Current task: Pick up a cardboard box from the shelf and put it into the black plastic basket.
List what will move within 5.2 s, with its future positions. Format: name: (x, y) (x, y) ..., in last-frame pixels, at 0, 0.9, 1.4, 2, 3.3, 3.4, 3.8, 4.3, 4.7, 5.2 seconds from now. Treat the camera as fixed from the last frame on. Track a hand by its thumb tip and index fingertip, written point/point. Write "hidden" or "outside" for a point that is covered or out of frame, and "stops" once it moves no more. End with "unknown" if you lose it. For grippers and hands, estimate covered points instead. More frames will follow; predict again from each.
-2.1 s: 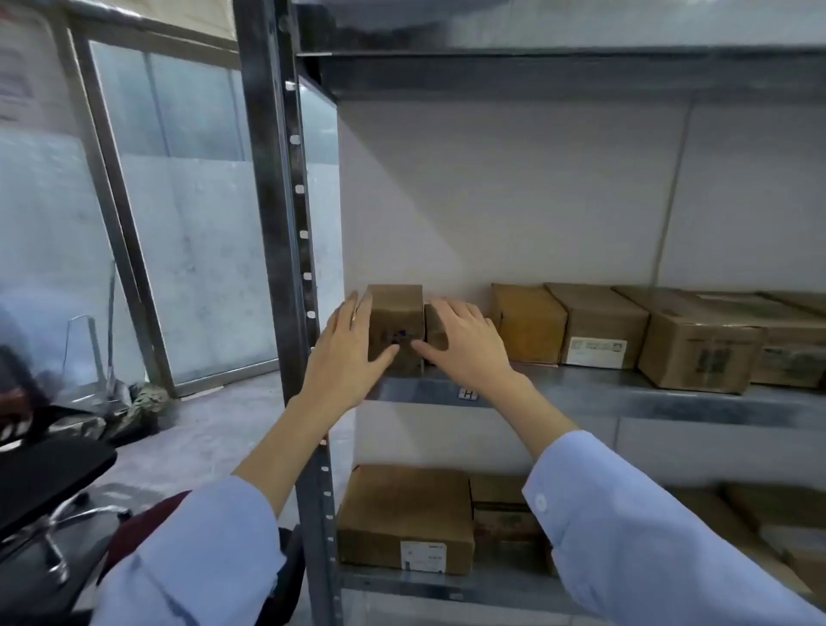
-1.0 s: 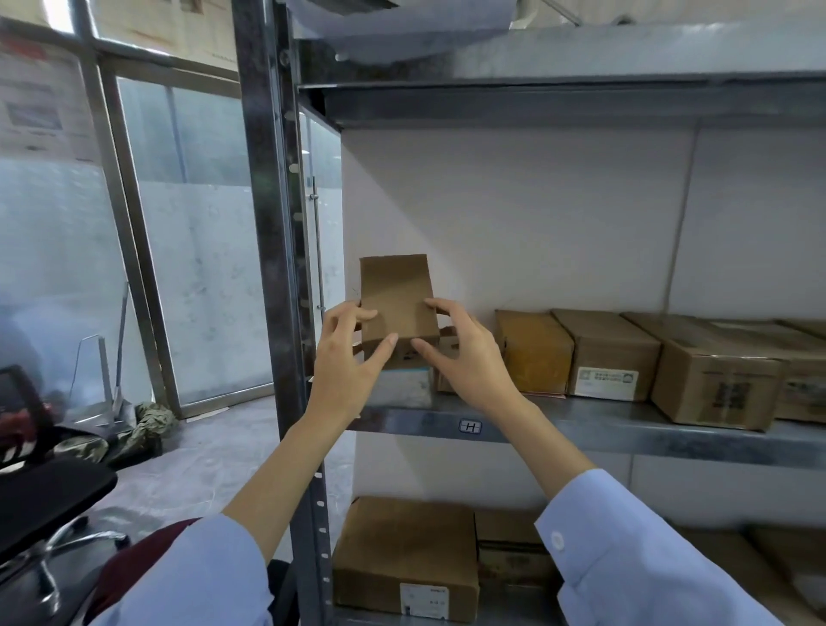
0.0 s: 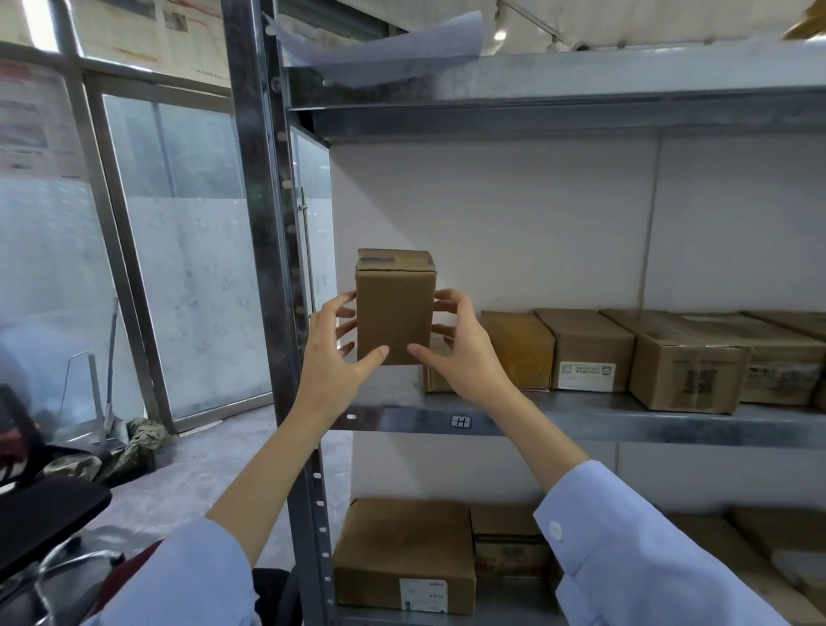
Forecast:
cardboard box with blue note: (395, 307) (397, 315) (404, 314) (421, 327) (412, 316) (415, 317) (432, 321) (432, 338) (414, 342) (407, 333)
left hand: (391, 344)/(357, 293) (390, 341)/(354, 300) (392, 350)/(365, 303) (395, 362)/(379, 311) (386, 351)/(353, 298) (387, 353)/(358, 301) (394, 366)/(371, 311) (390, 373)/(368, 307) (389, 377)/(374, 320) (393, 377)/(369, 321)
right hand: (408, 344)/(434, 289) (406, 341)/(441, 291) (411, 351)/(435, 296) (436, 359)/(454, 306) (467, 330)/(475, 298) (451, 340)/(472, 296) (451, 351)/(482, 292) (460, 361)/(477, 301) (450, 350)/(480, 301) (450, 350)/(452, 317)

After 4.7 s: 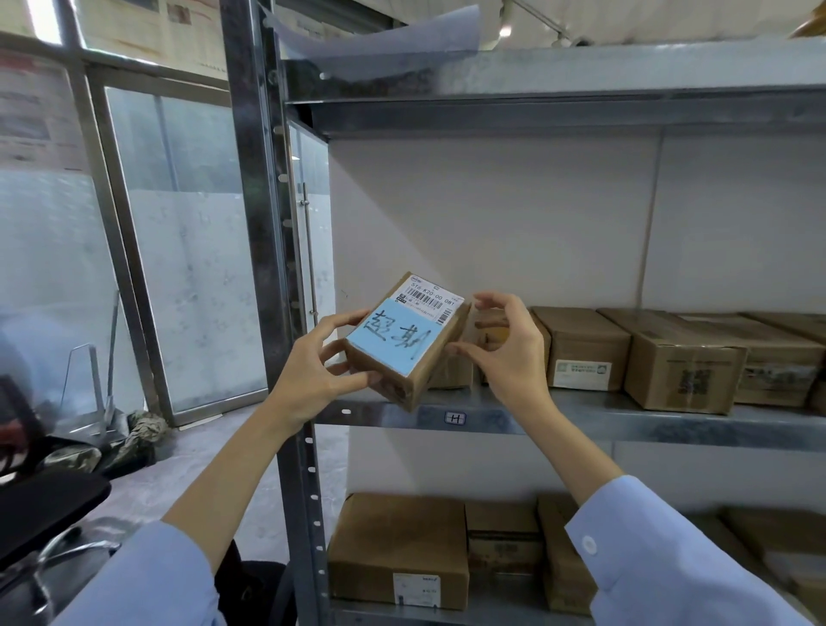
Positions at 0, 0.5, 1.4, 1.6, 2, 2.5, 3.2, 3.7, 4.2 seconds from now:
cardboard box with blue note: (408, 338) (401, 329) (415, 338) (462, 357) (662, 460) outside hidden hidden hidden
left hand: (382, 372)/(368, 315) (386, 373)/(363, 316) (402, 400)/(373, 340) (447, 424)/(418, 354) (640, 551)/(610, 442) outside unknown
right hand: (444, 346)/(474, 297) (444, 347)/(447, 313) (450, 368)/(457, 329) (497, 393)/(509, 349) (723, 533)/(737, 479) unknown

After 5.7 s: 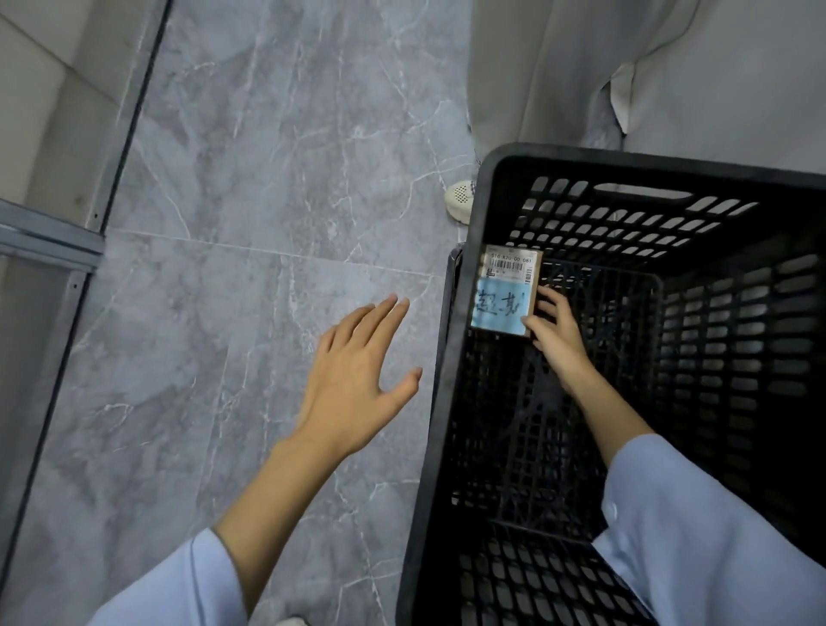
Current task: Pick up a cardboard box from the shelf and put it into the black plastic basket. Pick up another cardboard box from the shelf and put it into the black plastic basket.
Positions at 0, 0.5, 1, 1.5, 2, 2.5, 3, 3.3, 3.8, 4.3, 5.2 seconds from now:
left hand: (418, 365)/(404, 299) (357, 440)/(334, 346) outside unknown
right hand: (521, 316)/(538, 288) (515, 360)/(542, 308) outside unknown

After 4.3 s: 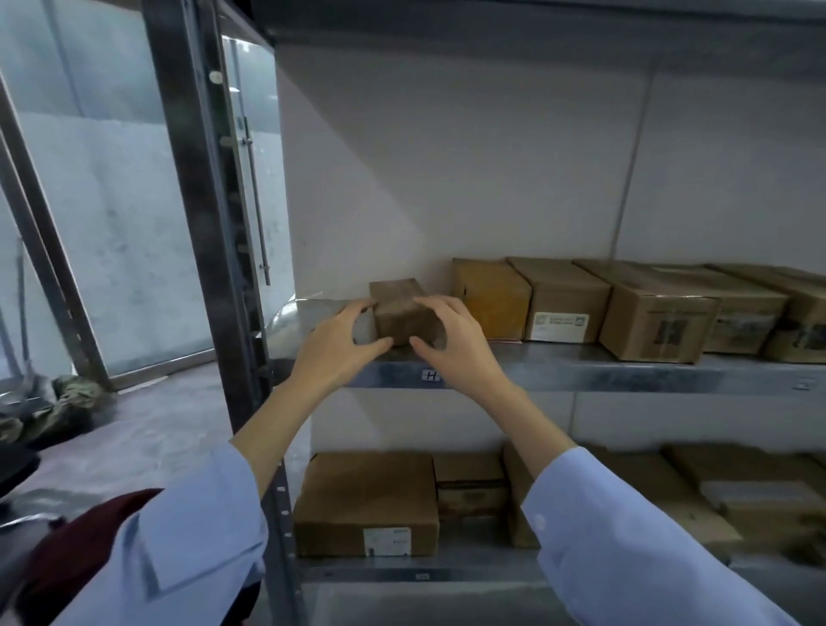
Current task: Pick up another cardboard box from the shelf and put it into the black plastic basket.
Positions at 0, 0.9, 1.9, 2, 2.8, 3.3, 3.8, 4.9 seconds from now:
small cardboard box with white label: (403, 314) (402, 272) (396, 293) (399, 291) (398, 305) (403, 306) hidden (452, 316)
yellow-taped box with pink note: (492, 298) (492, 298) (492, 298) (492, 298) (492, 298) (492, 298) (492, 298) (474, 300)
left hand: (392, 337)/(372, 299) (395, 308)/(373, 259) (391, 298)/(366, 265) (390, 305)/(372, 271) (388, 320)/(377, 297) (393, 302)/(372, 266) (455, 288)/(429, 248) (460, 297)/(438, 266)
right hand: (413, 337)/(417, 299) (411, 308)/(425, 259) (407, 301)/(440, 254) (410, 308)/(424, 267) (411, 319)/(410, 295) (428, 278)/(425, 257) (502, 282)/(514, 240) (490, 303)/(488, 269)

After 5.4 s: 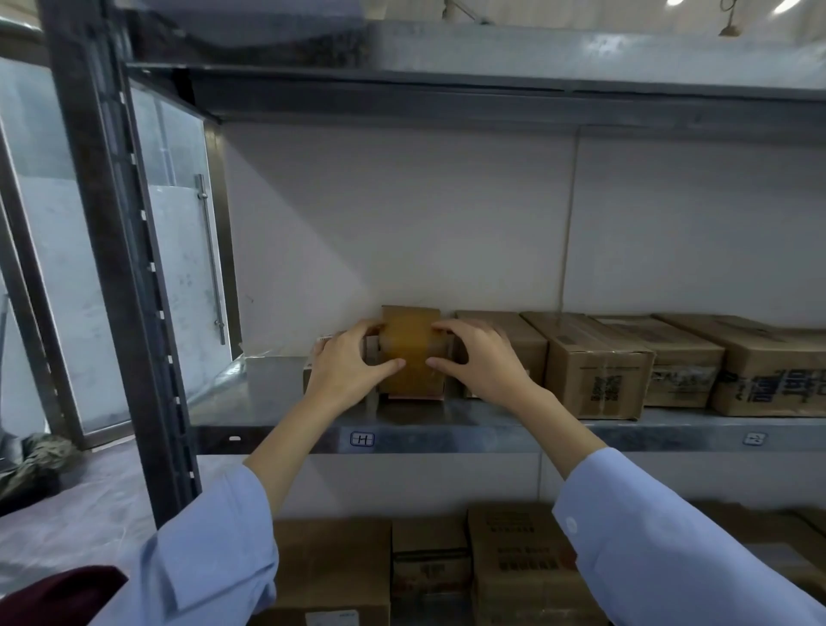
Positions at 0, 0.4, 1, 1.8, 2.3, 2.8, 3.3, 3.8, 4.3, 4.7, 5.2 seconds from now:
yellow-taped box with pink note: (412, 352) (408, 309) (408, 301) (407, 295) (402, 306) (414, 312) (406, 323) (393, 320) (398, 312) (413, 319) (398, 314)
left hand: (409, 355)/(383, 320) (408, 335)/(376, 293) (404, 335)/(368, 282) (400, 327)/(371, 294) (395, 334)/(365, 293) (399, 336)/(377, 294) (385, 337)/(350, 277) (367, 327)/(333, 294) (371, 326)/(345, 291) (379, 342)/(354, 299) (370, 345)/(346, 287)
right hand: (427, 355)/(433, 320) (425, 335)/(438, 288) (422, 336)/(446, 277) (418, 331)/(447, 288) (409, 335)/(437, 285) (419, 336)/(449, 292) (434, 346)/(447, 294) (449, 327)/(460, 293) (449, 304)/(455, 278) (440, 336)/(466, 280) (442, 321)/(460, 274)

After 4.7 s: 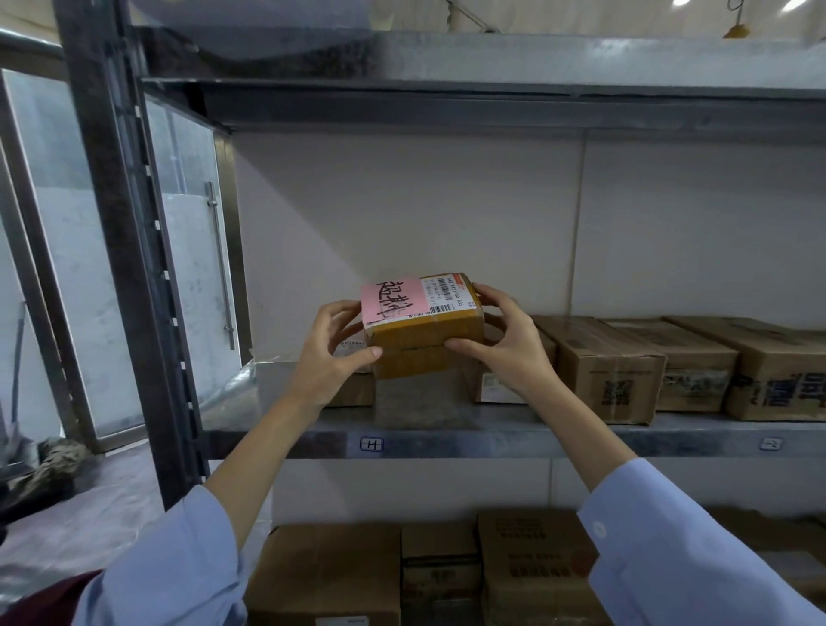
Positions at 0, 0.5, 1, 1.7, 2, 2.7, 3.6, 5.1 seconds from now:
yellow-taped box with pink note: (422, 324) (408, 318) (393, 308) (389, 358) (411, 395) outside hidden hidden
left hand: (388, 347)/(363, 304) (379, 350)/(354, 292) (385, 362)/(352, 302) (383, 417)/(348, 351) (401, 473)/(361, 390) outside unknown
right hand: (448, 340)/(473, 284) (450, 326)/(468, 278) (435, 317)/(448, 282) (434, 368)/(432, 342) (451, 411)/(459, 365) outside unknown

